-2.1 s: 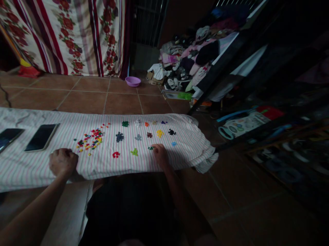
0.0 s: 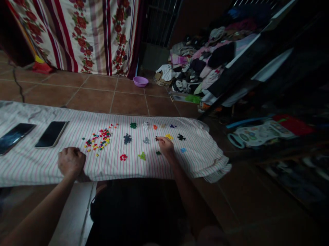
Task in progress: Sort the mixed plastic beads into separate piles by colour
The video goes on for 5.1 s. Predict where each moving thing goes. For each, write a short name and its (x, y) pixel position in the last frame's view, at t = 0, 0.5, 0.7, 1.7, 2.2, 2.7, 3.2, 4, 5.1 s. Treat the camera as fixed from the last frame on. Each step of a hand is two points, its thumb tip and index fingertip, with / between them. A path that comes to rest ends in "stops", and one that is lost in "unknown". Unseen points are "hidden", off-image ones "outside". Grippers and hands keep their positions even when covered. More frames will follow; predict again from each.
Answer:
dark green bead: hidden hidden hidden hidden (158, 152) (159, 147) (133, 123) hidden hidden
dark green bead: hidden hidden hidden hidden hidden (157, 153) (157, 154) (156, 154) (135, 125)
right hand: (160, 141)/(156, 139) (160, 156)/(157, 152) (161, 156)/(159, 151) (140, 125)/(136, 123) (164, 156)/(161, 151) (160, 149)/(156, 147) (135, 124)/(132, 123) (158, 156)/(155, 154) (139, 127)/(134, 125)

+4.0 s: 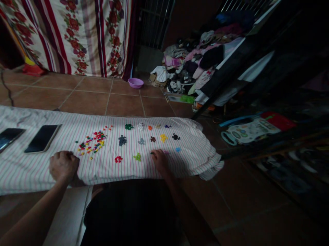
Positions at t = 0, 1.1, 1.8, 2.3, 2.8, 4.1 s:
dark green bead: (152, 154) (130, 126) hidden hidden hidden hidden
dark green bead: hidden hidden (151, 153) (131, 127) hidden hidden
right hand: (153, 156)/(150, 154) (133, 127)/(129, 126) (152, 154)/(150, 155) (135, 128)/(130, 128) (132, 132)/(129, 131) (151, 148)/(147, 147)

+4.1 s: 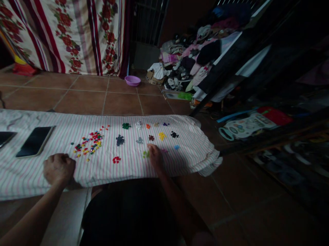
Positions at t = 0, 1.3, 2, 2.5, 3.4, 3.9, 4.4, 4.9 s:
right hand: (150, 148)/(146, 146) (137, 143)/(137, 137) (136, 140)/(136, 135) (110, 144)/(106, 145) (113, 146)/(111, 145) (148, 151)/(144, 149) (144, 153)/(141, 150) (102, 149)/(99, 147)

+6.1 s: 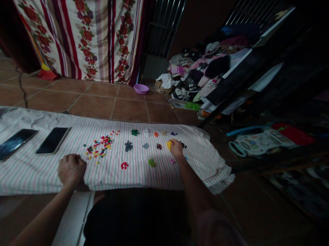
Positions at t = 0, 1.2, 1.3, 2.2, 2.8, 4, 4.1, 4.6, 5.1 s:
yellow bead: hidden (107, 145) (110, 144) (166, 140) hidden hidden hidden hidden hidden
yellow bead: hidden hidden hidden hidden hidden (138, 140) (152, 138) (164, 140) hidden
right hand: (173, 144)/(169, 142) (111, 148)/(109, 149) (115, 147)/(111, 146) (168, 140)/(165, 138) (120, 142)/(116, 142) (139, 142)/(136, 140) (152, 140)/(149, 139) (166, 142)/(163, 142) (143, 139)/(140, 138)

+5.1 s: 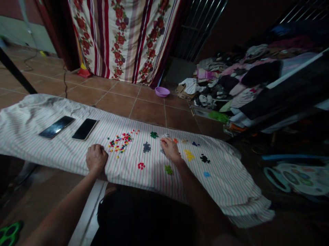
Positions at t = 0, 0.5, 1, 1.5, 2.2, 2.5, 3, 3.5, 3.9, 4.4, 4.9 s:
yellow bead: hidden (126, 142) (144, 143) (187, 151) hidden hidden hidden hidden hidden hidden hidden
yellow bead: hidden hidden hidden hidden hidden hidden (124, 147) (168, 147) (188, 152) hidden hidden
right hand: (163, 143)/(159, 142) (128, 144)/(125, 144) (147, 145)/(142, 144) (190, 152)/(186, 149) (155, 147)/(152, 146) (126, 151)/(122, 151) (126, 150)/(123, 149) (170, 150)/(167, 148) (192, 153)/(188, 151) (176, 148)/(172, 145) (120, 150)/(117, 149)

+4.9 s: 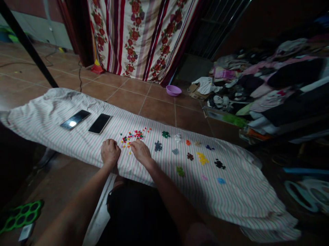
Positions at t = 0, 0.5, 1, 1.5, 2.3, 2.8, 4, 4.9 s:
yellow bead: hidden (132, 142) (192, 150) (202, 156) hidden hidden hidden hidden
yellow bead: hidden hidden hidden hidden hidden (128, 139) (207, 159) hidden
right hand: (133, 147)/(130, 146) (133, 144)/(131, 143) (192, 153)/(189, 149) (207, 157)/(201, 154) (135, 146)/(130, 144) (130, 143)/(127, 142) (211, 161)/(206, 158) (130, 154)/(127, 152)

